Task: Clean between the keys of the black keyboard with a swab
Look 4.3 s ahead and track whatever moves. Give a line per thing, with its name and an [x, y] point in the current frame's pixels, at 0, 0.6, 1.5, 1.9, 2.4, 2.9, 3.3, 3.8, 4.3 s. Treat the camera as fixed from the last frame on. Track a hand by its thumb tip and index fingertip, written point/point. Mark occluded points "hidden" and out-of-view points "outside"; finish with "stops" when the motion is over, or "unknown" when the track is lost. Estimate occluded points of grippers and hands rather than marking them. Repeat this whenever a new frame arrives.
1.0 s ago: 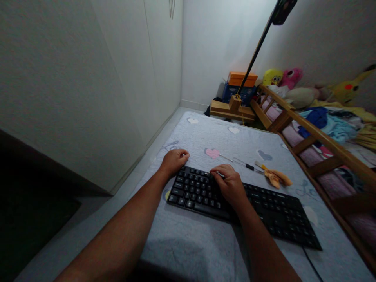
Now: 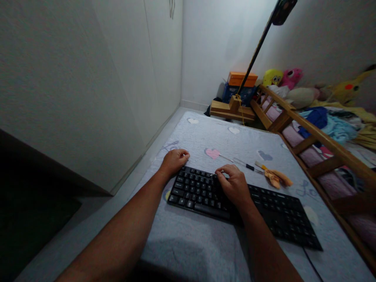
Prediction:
thin white cotton swab: [220, 172] [220, 172] [219, 173] [216, 174] [215, 174] [215, 170] [211, 167] [206, 163] [205, 163]
right hand: [218, 172]/[215, 175] [218, 172]/[215, 174] [216, 173]/[214, 177] [213, 174]/[210, 178] [213, 174]/[209, 177] [212, 169]/[209, 172] [208, 167]/[206, 170] [204, 163]/[201, 168] [202, 164]/[200, 167]

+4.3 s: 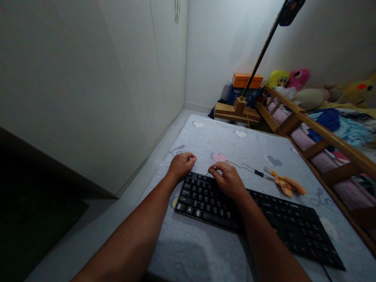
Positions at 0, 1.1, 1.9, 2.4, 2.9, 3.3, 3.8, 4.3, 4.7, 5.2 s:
thin white cotton swab: [213, 170] [206, 171] [199, 169] [199, 171] [199, 171] [200, 170] [199, 169] [195, 170] [193, 171] [192, 170]
right hand: [210, 170]/[208, 174] [203, 172]/[199, 175] [196, 170]/[193, 172] [197, 172]/[193, 175] [196, 172]/[193, 175] [197, 170]/[194, 173] [196, 170]/[191, 172] [193, 171]/[187, 171] [190, 172]/[187, 175] [190, 173]/[185, 173]

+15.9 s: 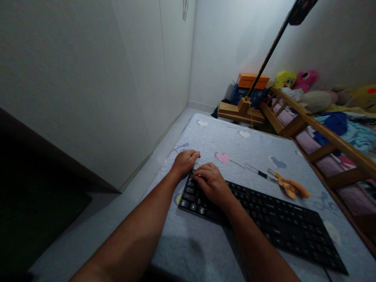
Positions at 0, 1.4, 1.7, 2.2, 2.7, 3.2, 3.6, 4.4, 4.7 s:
thin white cotton swab: [198, 176] [201, 174] [200, 176] [206, 173] [207, 173] [206, 177] stops
right hand: [195, 177]/[191, 180] [199, 176]/[197, 180] [199, 178]/[196, 181] [204, 174]/[200, 177] [204, 174]/[201, 177] [205, 179]/[201, 182] stops

